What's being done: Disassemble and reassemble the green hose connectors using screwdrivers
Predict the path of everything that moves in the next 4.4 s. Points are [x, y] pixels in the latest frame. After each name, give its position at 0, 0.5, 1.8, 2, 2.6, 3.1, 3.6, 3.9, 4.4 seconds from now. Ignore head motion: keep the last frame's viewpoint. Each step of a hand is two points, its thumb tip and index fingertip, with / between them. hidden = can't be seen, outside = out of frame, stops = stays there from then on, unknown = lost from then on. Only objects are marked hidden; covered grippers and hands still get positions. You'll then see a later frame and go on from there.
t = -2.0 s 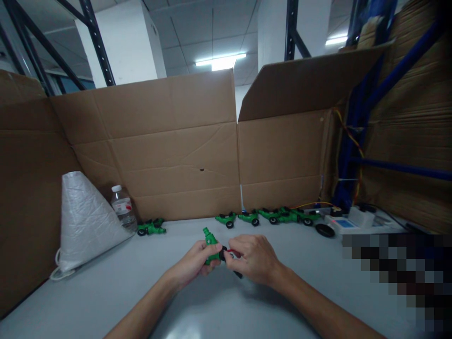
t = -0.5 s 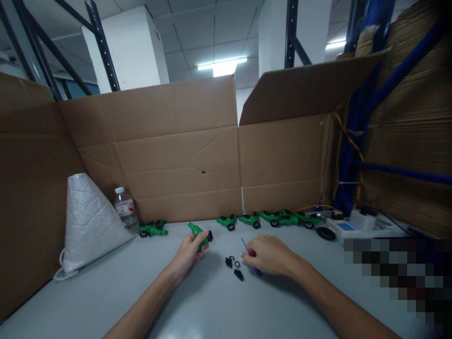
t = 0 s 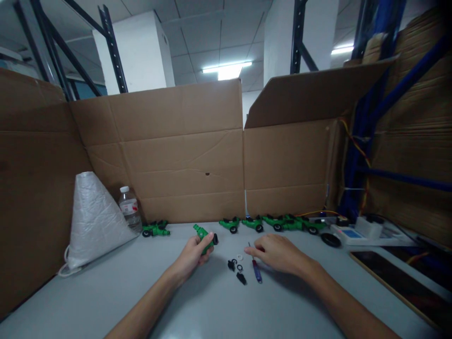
green hose connector body: [206, 238] [204, 236] [217, 241] [218, 240] [219, 241] [218, 244] [207, 236] [209, 237] [205, 236]
black round cap: [215, 239] [214, 235] [229, 247] [232, 246] [231, 247] [229, 248] [253, 241] [278, 257] [259, 251]
left hand: [214, 233]/[211, 246] [213, 231]/[210, 242] [225, 239]/[225, 252] [226, 241]/[225, 254] [227, 241]/[226, 252] [219, 235]/[222, 253] [207, 225]/[213, 244] [210, 228]/[216, 246] [206, 226]/[211, 242]
right hand: [247, 248]/[262, 260] [266, 244]/[270, 253] [229, 248]/[229, 242] [227, 248]/[232, 251] [228, 244]/[230, 248] [232, 253]/[225, 252] [251, 244]/[252, 242] [279, 265]/[276, 257] [261, 252]/[260, 248]

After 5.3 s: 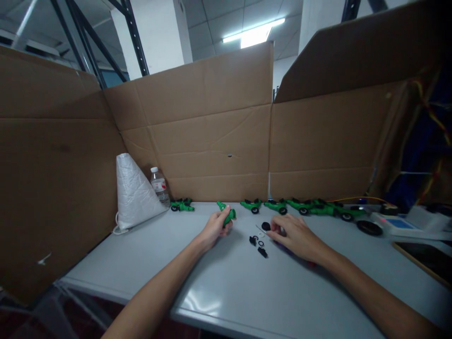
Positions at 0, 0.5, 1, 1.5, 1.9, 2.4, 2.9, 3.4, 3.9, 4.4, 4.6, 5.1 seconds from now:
green hose connector body: [227, 213] [225, 212] [227, 214] [227, 214] [228, 211] [228, 211] [231, 213] [239, 219] [229, 215] [240, 221] [241, 224] [243, 225]
blue-handled screwdriver: hidden hidden [280, 238] [273, 214] [277, 225] [286, 246] [286, 246] hidden hidden hidden hidden hidden
red screwdriver: [304, 241] [304, 241] [304, 241] [304, 241] [304, 241] [304, 241] [287, 210] [266, 220] [266, 222] [259, 225] hidden hidden
left hand: [229, 205]/[232, 221] [232, 208]/[234, 220] [234, 209]/[237, 213] [227, 201]/[235, 220] [235, 208]/[236, 210] [230, 203]/[235, 216] [234, 206]/[237, 220] [242, 214]/[245, 225] [229, 202]/[231, 220] [244, 216]/[244, 230] [245, 217]/[245, 235] [250, 219]/[245, 235]
right hand: [270, 232]/[275, 234] [273, 236]/[276, 240] [274, 222]/[276, 227] [276, 218]/[275, 220] [280, 227]/[283, 233] [288, 224]/[293, 227] [283, 216]/[283, 219] [262, 225]/[259, 225] [263, 227]/[255, 225] [259, 231]/[254, 233] [252, 234]/[256, 239] [252, 234]/[258, 242]

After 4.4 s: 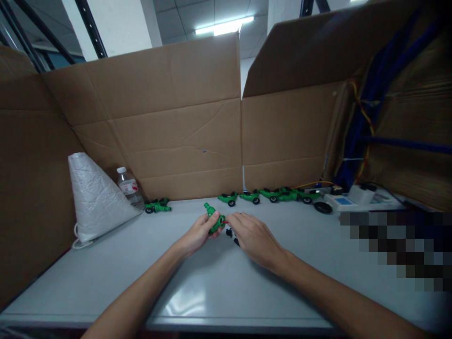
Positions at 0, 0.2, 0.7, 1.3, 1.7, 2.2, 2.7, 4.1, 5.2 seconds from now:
green hose connector body: [215, 218] [216, 221] [218, 222] [218, 226] [217, 218] [206, 211] [205, 211] [211, 213] [215, 222]
red screwdriver: [227, 221] hidden hidden hidden hidden [245, 224] [246, 226] hidden [283, 236]
white plastic ring: hidden hidden hidden [223, 229] [230, 227] [236, 224] [238, 230] stops
left hand: [219, 212]/[221, 226] [220, 214]/[222, 231] [224, 215]/[221, 232] [224, 216]/[220, 233] [225, 214]/[219, 228] [214, 208]/[210, 221] [214, 207]/[208, 219] [216, 216]/[211, 205] [213, 213]/[208, 219]
right hand: [234, 226]/[230, 228] [228, 229]/[231, 233] [228, 229]/[234, 236] [225, 231]/[236, 241] [226, 228]/[234, 238] [237, 224]/[251, 230] [239, 224]/[255, 229] [247, 212]/[248, 212] [261, 199]/[261, 205]

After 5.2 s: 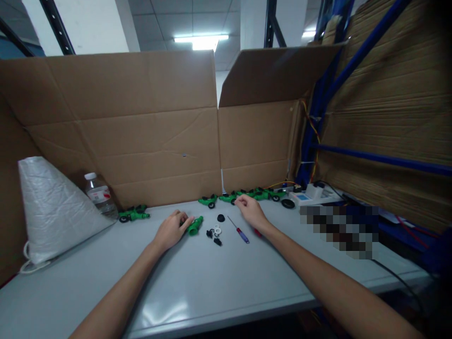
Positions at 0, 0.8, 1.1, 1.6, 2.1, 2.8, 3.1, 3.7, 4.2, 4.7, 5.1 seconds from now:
left hand: [193, 218]/[188, 224] [167, 219]/[170, 218] [166, 220]/[171, 219] [172, 214]/[176, 214] [172, 211]/[177, 210] [165, 211]/[172, 216] [165, 213]/[169, 226] [167, 209]/[172, 203] [163, 220]/[167, 221] [160, 207]/[169, 205] [162, 211]/[171, 207]
right hand: [237, 201]/[238, 206] [242, 202]/[243, 201] [246, 207]/[240, 203] [242, 205]/[240, 201] [243, 202]/[245, 212] [239, 200]/[235, 207] [243, 205]/[244, 212] [245, 197]/[239, 192] [248, 204]/[240, 203] [252, 203]/[246, 205] [256, 202]/[248, 196]

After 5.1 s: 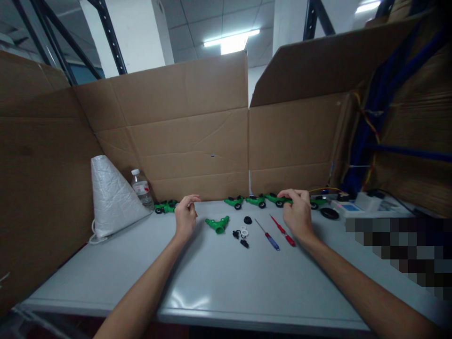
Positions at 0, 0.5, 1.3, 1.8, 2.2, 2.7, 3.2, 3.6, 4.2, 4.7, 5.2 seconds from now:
left hand: [192, 205]/[199, 202] [190, 212]/[193, 211] [190, 211]/[193, 208] [191, 208]/[194, 209] [194, 213]/[199, 215] [190, 213]/[194, 214] [196, 218]/[202, 219] [203, 215]/[210, 216] [226, 237]/[217, 224] [216, 229]/[217, 224] [215, 227]/[215, 223]
right hand: [289, 206]/[279, 198] [290, 208]/[286, 201] [285, 206]/[279, 202] [286, 204]/[283, 200] [284, 207]/[278, 207] [289, 205]/[282, 206] [283, 208]/[278, 209] [281, 207]/[275, 208] [276, 207]/[271, 207] [256, 220]/[247, 216] [253, 223]/[245, 221]

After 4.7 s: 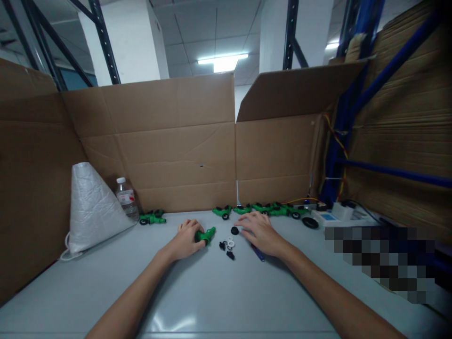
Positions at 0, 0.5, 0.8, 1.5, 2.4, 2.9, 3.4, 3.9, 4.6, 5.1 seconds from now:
black round cap: [234, 231] [236, 228] [236, 231] [235, 232] [235, 234] [234, 237] [232, 235] [236, 222] stops
right hand: [244, 231]/[235, 227] [241, 234]/[232, 232] [240, 233]/[235, 234] [239, 232]/[237, 233] [238, 234]/[236, 236] [242, 235]/[229, 233] [238, 236]/[229, 237] [238, 226]/[235, 222] [242, 222]/[241, 220] [239, 225]/[240, 225]

